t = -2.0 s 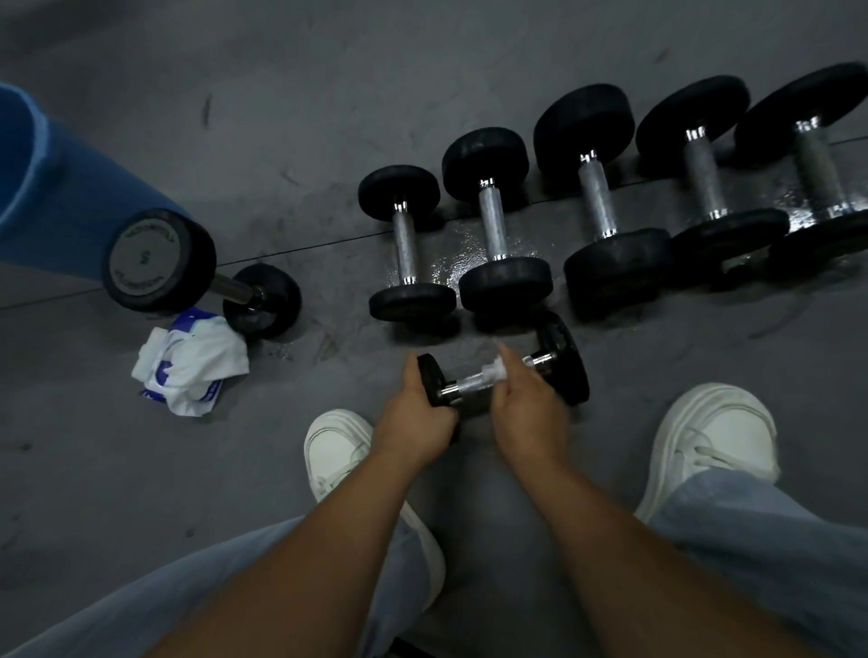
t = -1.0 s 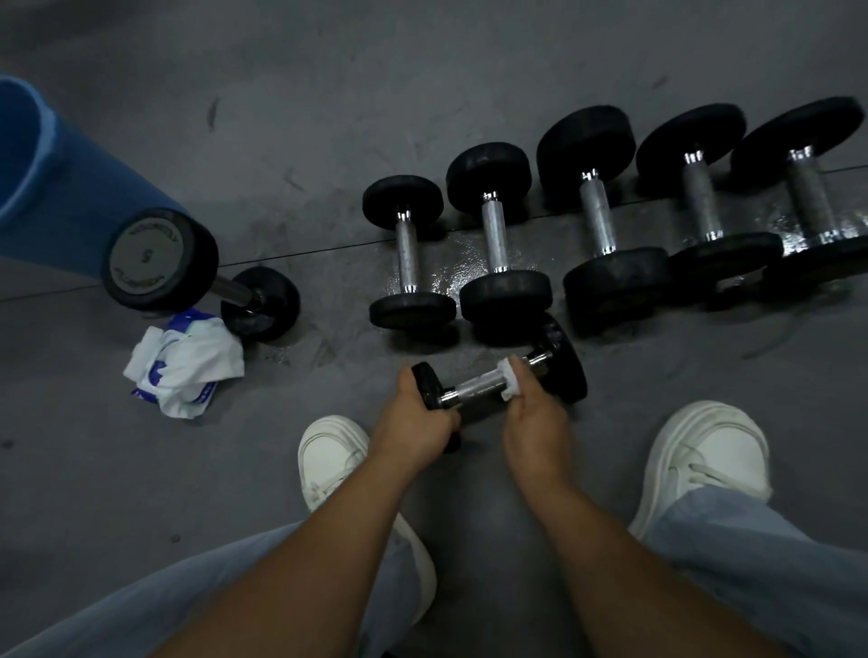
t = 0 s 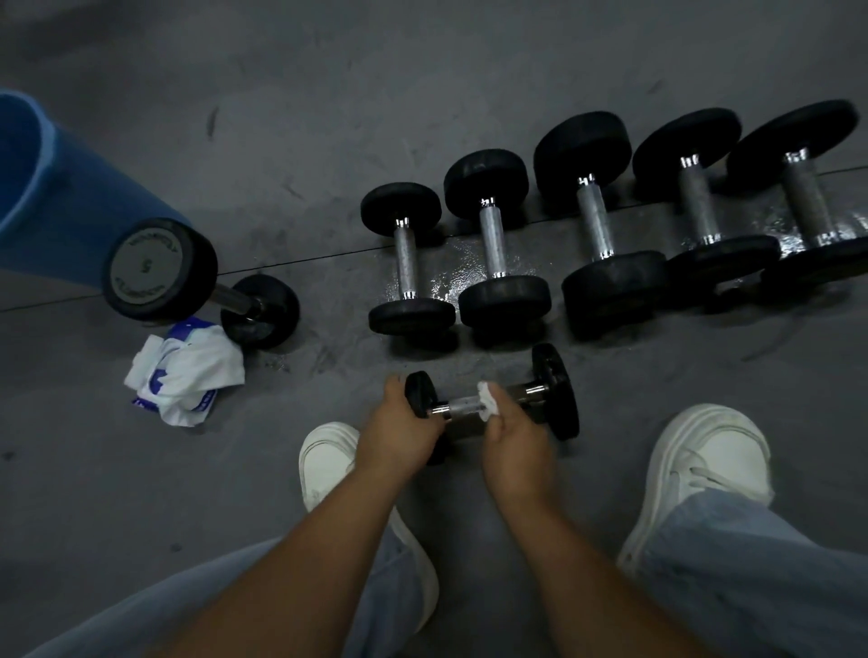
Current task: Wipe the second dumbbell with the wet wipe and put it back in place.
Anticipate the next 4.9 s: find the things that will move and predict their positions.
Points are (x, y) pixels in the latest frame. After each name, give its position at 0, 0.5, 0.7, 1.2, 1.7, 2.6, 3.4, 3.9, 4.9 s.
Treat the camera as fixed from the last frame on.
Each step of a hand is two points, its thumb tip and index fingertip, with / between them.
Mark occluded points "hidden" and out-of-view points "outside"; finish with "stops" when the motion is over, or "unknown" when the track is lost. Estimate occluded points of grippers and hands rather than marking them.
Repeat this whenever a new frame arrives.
small black dumbbell with chrome handle: (491, 402) (489, 392) (483, 388) (482, 383) (487, 386) (484, 385) (491, 391) (481, 392) (475, 394)
white wet wipe: (487, 400) (481, 393) (486, 387) (477, 371) (444, 401) (477, 389) (446, 391) (466, 379) (457, 392)
left hand: (437, 422)/(408, 381) (443, 422)/(407, 380) (446, 438)/(394, 375) (442, 433)/(402, 372) (450, 421)/(415, 390) (455, 437)/(402, 368) (451, 445)/(407, 363) (440, 417)/(386, 360) (437, 444)/(398, 379)
right hand: (495, 414)/(490, 378) (487, 406)/(476, 378) (494, 395)/(485, 367) (489, 387)/(482, 370) (455, 412)/(445, 386) (485, 406)/(494, 352) (462, 398)/(446, 381) (469, 410)/(459, 376) (485, 406)/(474, 362)

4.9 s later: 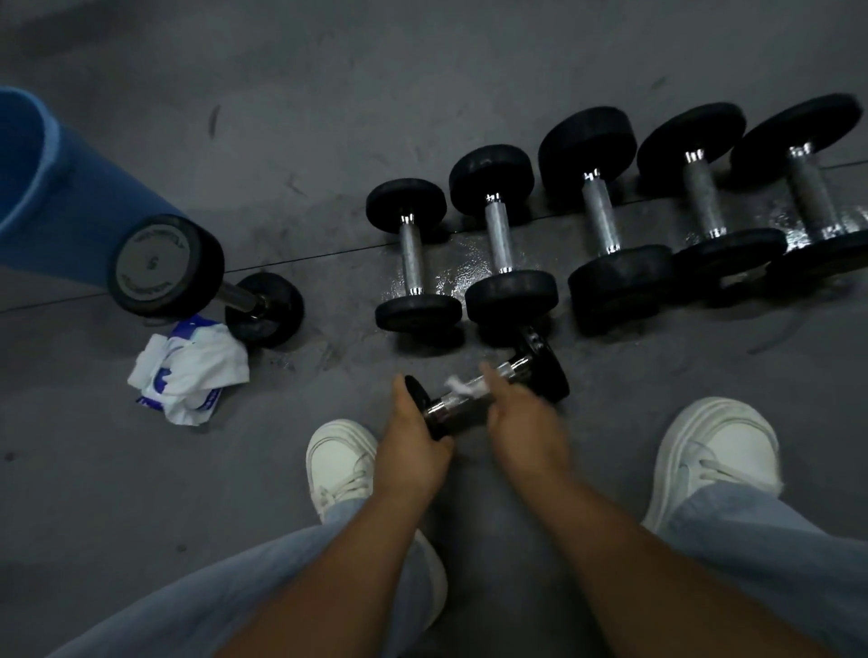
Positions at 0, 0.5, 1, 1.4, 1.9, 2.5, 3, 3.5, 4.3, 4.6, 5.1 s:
small black dumbbell with chrome handle: (483, 389) (481, 384) (481, 381) (503, 393) (498, 373) (501, 372) (497, 372) (499, 373) (491, 374) stops
white wet wipe: (465, 388) (481, 371) (466, 355) (515, 372) (471, 370) (462, 364) (496, 357) (469, 368) (494, 369) (488, 362) (479, 374)
left hand: (446, 439)/(406, 375) (444, 432)/(411, 372) (444, 428)/(414, 377) (456, 410)/(412, 348) (460, 397)/(421, 369) (460, 413)/(422, 362) (457, 418)/(418, 359) (457, 410)/(428, 369) (448, 421)/(407, 356) (448, 419)/(408, 354) (446, 413)/(417, 366)
right hand: (494, 402)/(481, 358) (503, 382)/(498, 369) (464, 390)/(455, 374) (516, 385)/(513, 371) (481, 391)/(471, 376) (474, 404)/(458, 390) (510, 379)/(506, 342) (493, 378)/(487, 361) (504, 378)/(497, 347) (503, 373)/(497, 357) (485, 383)/(471, 359)

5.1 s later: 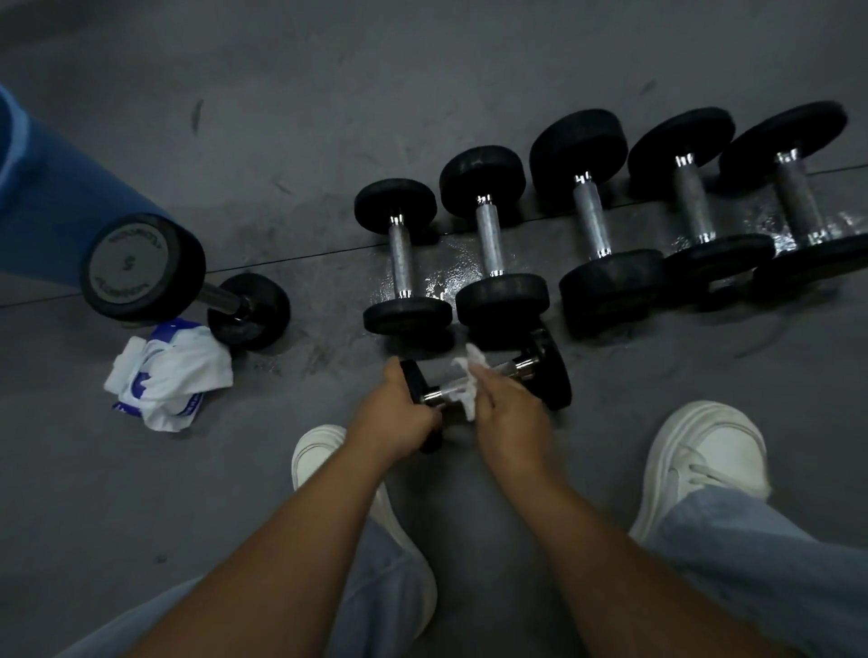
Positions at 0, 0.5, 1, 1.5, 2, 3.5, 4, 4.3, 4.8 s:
white wet wipe: (469, 379) (473, 372) (482, 367) (437, 381) (479, 364) (468, 364) (436, 385) (438, 387) (441, 392)
left hand: (436, 419)/(406, 370) (440, 427)/(403, 371) (446, 433)/(383, 382) (436, 423)/(408, 372) (426, 419)/(400, 364) (436, 425)/(388, 363) (442, 423)/(385, 384) (440, 432)/(385, 379) (444, 437)/(400, 384)
right hand: (476, 388)/(462, 363) (479, 395)/(471, 368) (503, 389)/(492, 368) (450, 391)/(443, 380) (485, 384)/(476, 366) (491, 399)/(485, 358) (456, 409)/(446, 386) (466, 403)/(451, 377) (466, 422)/(449, 376)

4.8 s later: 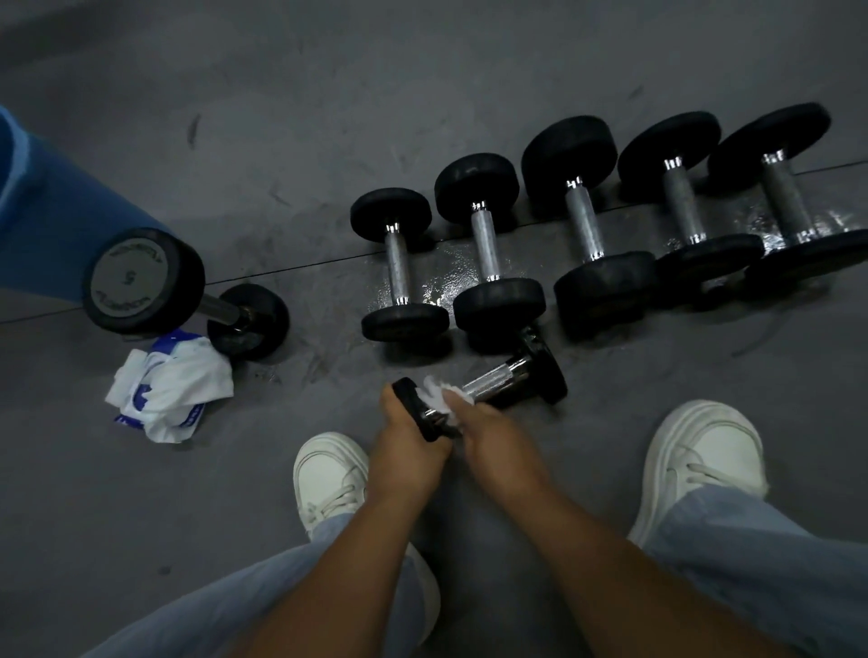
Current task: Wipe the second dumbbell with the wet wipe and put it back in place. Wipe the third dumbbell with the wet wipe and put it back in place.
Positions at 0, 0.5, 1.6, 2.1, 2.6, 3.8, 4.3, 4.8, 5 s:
small black dumbbell with chrome handle: (479, 389) (469, 387) (469, 379) (468, 377) (459, 420) (246, 286) (298, 279) stops
white wet wipe: (439, 397) (455, 372) (447, 374) (460, 344) (538, 384) (327, 193) (357, 189) (386, 210) (395, 228)
left hand: (444, 442)/(399, 390) (430, 419)/(382, 378) (433, 395)/(420, 360) (437, 395)/(397, 324) (477, 439)/(473, 351) (289, 319)/(219, 189) (331, 298)/(285, 206) (389, 350)/(400, 313) (377, 334)/(398, 315)
right hand: (465, 426)/(447, 381) (464, 422)/(450, 374) (470, 410)/(456, 353) (465, 367)/(460, 365) (559, 450)/(543, 379) (376, 263)/(341, 166) (398, 240)/(371, 172) (416, 232)/(392, 189) (405, 248)/(411, 230)

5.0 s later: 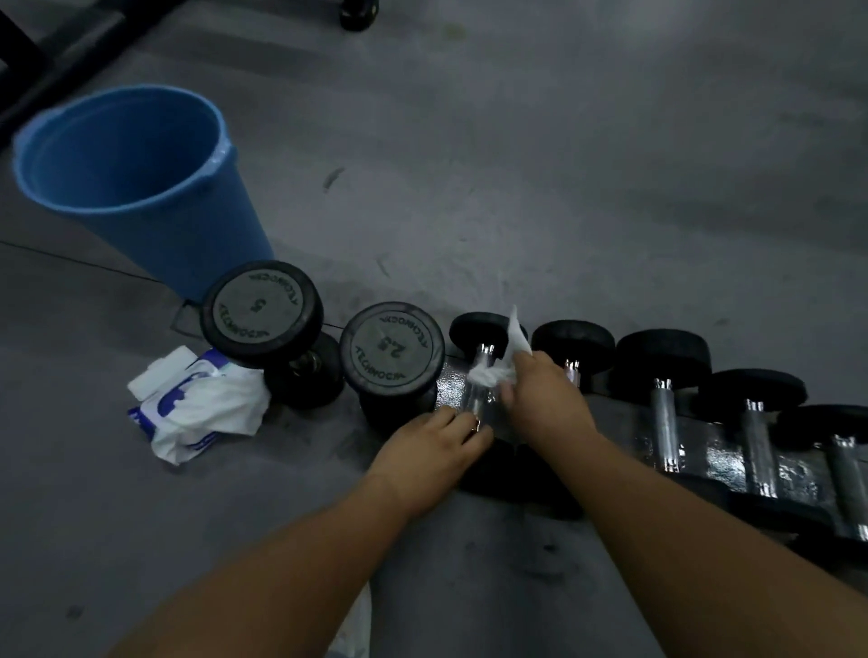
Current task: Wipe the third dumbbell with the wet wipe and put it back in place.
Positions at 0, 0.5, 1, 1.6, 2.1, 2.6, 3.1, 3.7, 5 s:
small black dumbbell with chrome handle: (476, 389) (469, 388) (547, 454) (553, 624) (560, 624) (563, 618) (559, 608) stops
white wet wipe: (503, 358) (461, 387) (532, 454) (545, 616) (576, 617) (530, 550) (529, 559) (532, 564) (515, 616)
left hand: (455, 456)/(475, 441) (453, 443)/(464, 442) (483, 537)/(504, 538) outside/(492, 589) (473, 647)/(484, 579) (485, 633)/(502, 569) outside/(483, 568) (485, 596)/(514, 522) (482, 614)/(514, 519)
right hand: (508, 381)/(515, 365) (462, 386)/(468, 392) (529, 442)/(542, 434) (551, 595)/(548, 599) (563, 632)/(548, 630) (502, 633)/(505, 559) (510, 636)/(506, 588) (527, 584)/(518, 553) (522, 624)/(524, 612)

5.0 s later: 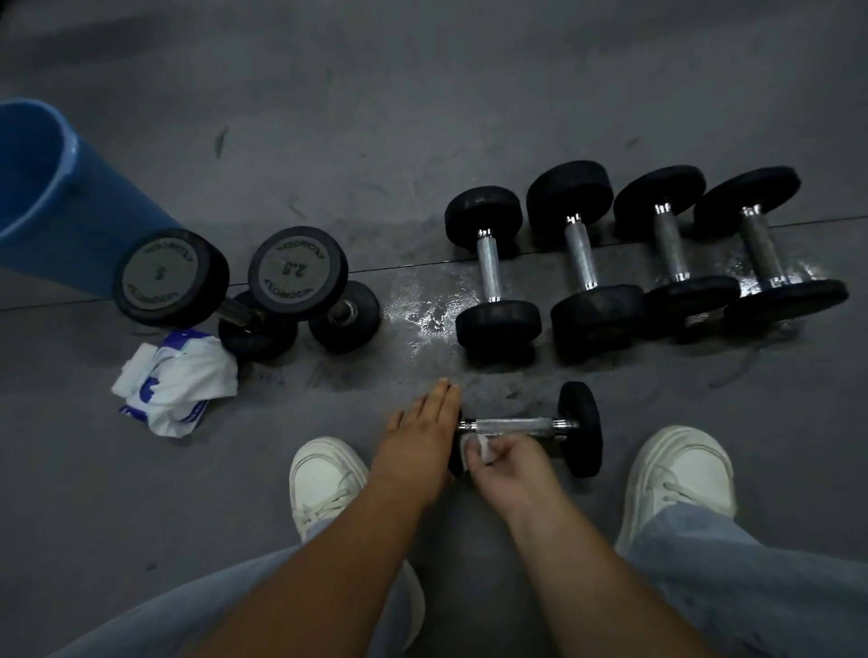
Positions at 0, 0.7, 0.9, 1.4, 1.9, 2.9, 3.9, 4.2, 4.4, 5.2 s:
white wet wipe: (479, 449) (482, 427) (485, 439) (470, 460) (475, 439) (472, 415) (471, 440) (475, 401) (479, 421) (484, 493)
left hand: (450, 455)/(454, 376) (454, 441)/(455, 377) (455, 444)/(456, 378) (451, 451)/(457, 376) (450, 434)/(456, 374) (459, 452)/(458, 374) (454, 446)/(456, 371) (459, 442)/(457, 371) (457, 454)/(456, 371) (450, 458)/(444, 365)
right hand: (487, 453)/(484, 443) (454, 419)/(452, 424) (455, 427)/(458, 433) (470, 452)/(472, 443) (460, 429)/(449, 424) (478, 473)/(474, 436) (452, 438)/(450, 435) (484, 415)/(469, 398) (480, 474)/(470, 433) (487, 508)/(477, 487)

